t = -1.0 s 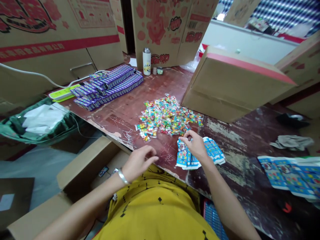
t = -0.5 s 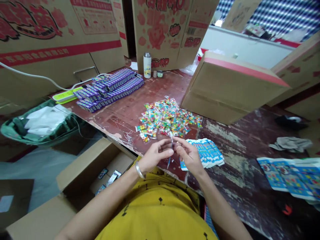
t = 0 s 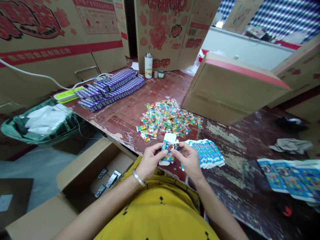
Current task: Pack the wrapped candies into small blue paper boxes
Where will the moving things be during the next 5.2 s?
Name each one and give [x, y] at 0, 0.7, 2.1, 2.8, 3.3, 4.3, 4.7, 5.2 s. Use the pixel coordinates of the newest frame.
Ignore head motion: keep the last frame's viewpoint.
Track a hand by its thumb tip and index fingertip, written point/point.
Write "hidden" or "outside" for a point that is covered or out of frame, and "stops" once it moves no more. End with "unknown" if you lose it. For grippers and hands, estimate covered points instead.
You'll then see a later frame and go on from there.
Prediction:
small blue paper box: [169, 149] [168, 161] [152, 150] [165, 151] [165, 157] hidden hidden hidden
small blue paper box: hidden hidden hidden hidden hidden [185, 156] [177, 149] [170, 157]
left hand: [168, 151]/[170, 145] [169, 157]/[164, 147] [148, 154]/[148, 149] [165, 154]/[160, 140] [165, 157]/[159, 144] unknown
right hand: [173, 150]/[175, 145] [172, 149]/[175, 147] [169, 131]/[169, 132] [169, 146]/[168, 140] [165, 147]/[169, 146] [181, 150]/[183, 141] [182, 137]/[186, 141] [174, 156]/[175, 150]

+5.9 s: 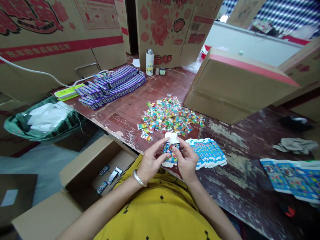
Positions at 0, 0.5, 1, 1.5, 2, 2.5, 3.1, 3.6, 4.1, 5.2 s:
small blue paper box: [170, 151] [168, 159] [165, 157] [154, 161] [164, 146] [169, 147] [169, 156] [167, 158] hidden [115, 158]
small blue paper box: hidden hidden hidden hidden hidden hidden hidden hidden [189, 156] [167, 157]
left hand: [170, 155]/[168, 139] [169, 155]/[163, 144] [166, 156]/[167, 142] [153, 151]/[149, 145] [162, 154]/[160, 148] [169, 154]/[164, 138] [169, 157]/[162, 146] [166, 159]/[167, 145] unknown
right hand: [174, 148]/[177, 140] [172, 146]/[176, 143] [170, 144]/[172, 148] [177, 135]/[176, 132] [187, 129]/[189, 130] [175, 139]/[171, 136] [170, 145]/[173, 144] [168, 145]/[171, 149] [185, 152]/[185, 141] [171, 160]/[175, 153]

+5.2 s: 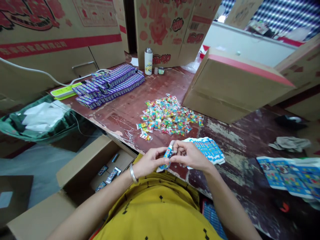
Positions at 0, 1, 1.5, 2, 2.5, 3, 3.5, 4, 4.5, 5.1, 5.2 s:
small blue paper box: [166, 156] [164, 159] [157, 159] [139, 165] [155, 148] [162, 146] [169, 158] [165, 157] hidden hidden hidden
small blue paper box: hidden hidden hidden hidden hidden hidden hidden hidden [189, 153] [176, 151] [173, 152]
colorful wrapped candy: hidden hidden hidden [144, 135] [161, 137] hidden hidden hidden hidden hidden hidden
left hand: [171, 160]/[176, 151] [164, 155]/[159, 144] [157, 157]/[160, 144] [138, 157]/[137, 151] [154, 156]/[152, 152] [164, 154]/[159, 136] [170, 159]/[163, 144] [165, 160]/[166, 145] [127, 162]/[133, 150] [183, 158]/[177, 142] [179, 154]/[177, 141]
right hand: [171, 159]/[175, 152] [166, 147]/[170, 145] [162, 146]/[165, 150] [146, 140]/[147, 133] [164, 133]/[165, 132] [168, 144]/[166, 139] [172, 146]/[175, 145] [168, 145]/[169, 149] [187, 152]/[192, 143] [181, 139]/[182, 142] [179, 142]/[177, 140]

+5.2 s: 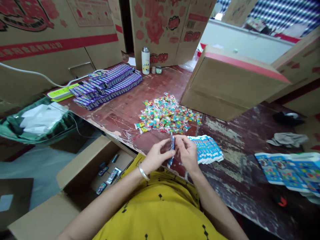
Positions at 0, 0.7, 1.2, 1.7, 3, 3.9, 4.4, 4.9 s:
small blue paper box: [171, 151] [166, 148] [165, 155] [163, 158] [162, 146] [166, 149] [164, 151] [158, 158]
left hand: [176, 152]/[175, 139] [164, 151]/[166, 145] [164, 155]/[165, 145] [161, 154]/[159, 142] [160, 152]/[160, 148] [166, 153]/[165, 141] [163, 152]/[159, 139] [157, 155]/[159, 145]
right hand: [177, 140]/[174, 139] [170, 151]/[173, 143] [169, 151]/[169, 145] [165, 147]/[168, 146] [178, 127]/[178, 124] [168, 144]/[169, 143] [164, 142]/[168, 141] [167, 146]/[164, 147]

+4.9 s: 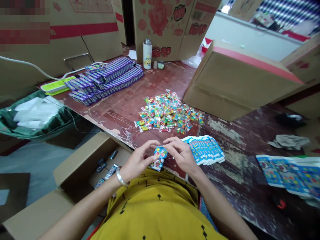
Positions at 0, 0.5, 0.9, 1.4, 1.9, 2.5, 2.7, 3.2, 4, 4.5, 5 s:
small blue paper box: [158, 159] [125, 171] [88, 185] stops
small blue paper box: hidden [185, 150] [174, 148] [172, 153] [166, 148] [164, 149] [167, 151] [164, 161] [160, 157] [147, 142] [159, 141]
right hand: [169, 147]/[166, 148] [198, 147]/[212, 140] [186, 146]/[190, 136] [169, 139]/[172, 138] [175, 140]/[169, 138] [167, 148]/[170, 142] [170, 147]/[172, 138] [168, 146]/[171, 146] [170, 142]/[168, 140] [165, 128]/[164, 126] [165, 130]/[164, 125]

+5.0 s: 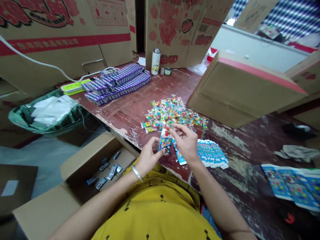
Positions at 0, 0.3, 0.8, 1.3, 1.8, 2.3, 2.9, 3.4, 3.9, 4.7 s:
small blue paper box: [166, 141] [166, 141] [170, 148] [167, 149] [135, 157] [105, 183] stops
small blue paper box: hidden hidden hidden hidden [181, 149] [182, 151] [172, 150] [170, 147] [168, 156] [163, 158]
left hand: [167, 150]/[164, 145] [167, 150]/[162, 135] [169, 149]/[166, 138] [166, 152]/[166, 137] [139, 158]/[146, 154] [170, 157]/[168, 147] [176, 153]/[181, 146] [170, 148]/[165, 136] [169, 152]/[165, 140] [164, 152]/[163, 145]
right hand: [171, 131]/[170, 127] [170, 137]/[169, 136] [172, 142]/[175, 139] [169, 140]/[171, 143] [184, 139]/[183, 137] [178, 137]/[181, 137] [177, 152]/[176, 144] [175, 146]/[178, 138] [175, 144]/[177, 142] [171, 145]/[168, 144]

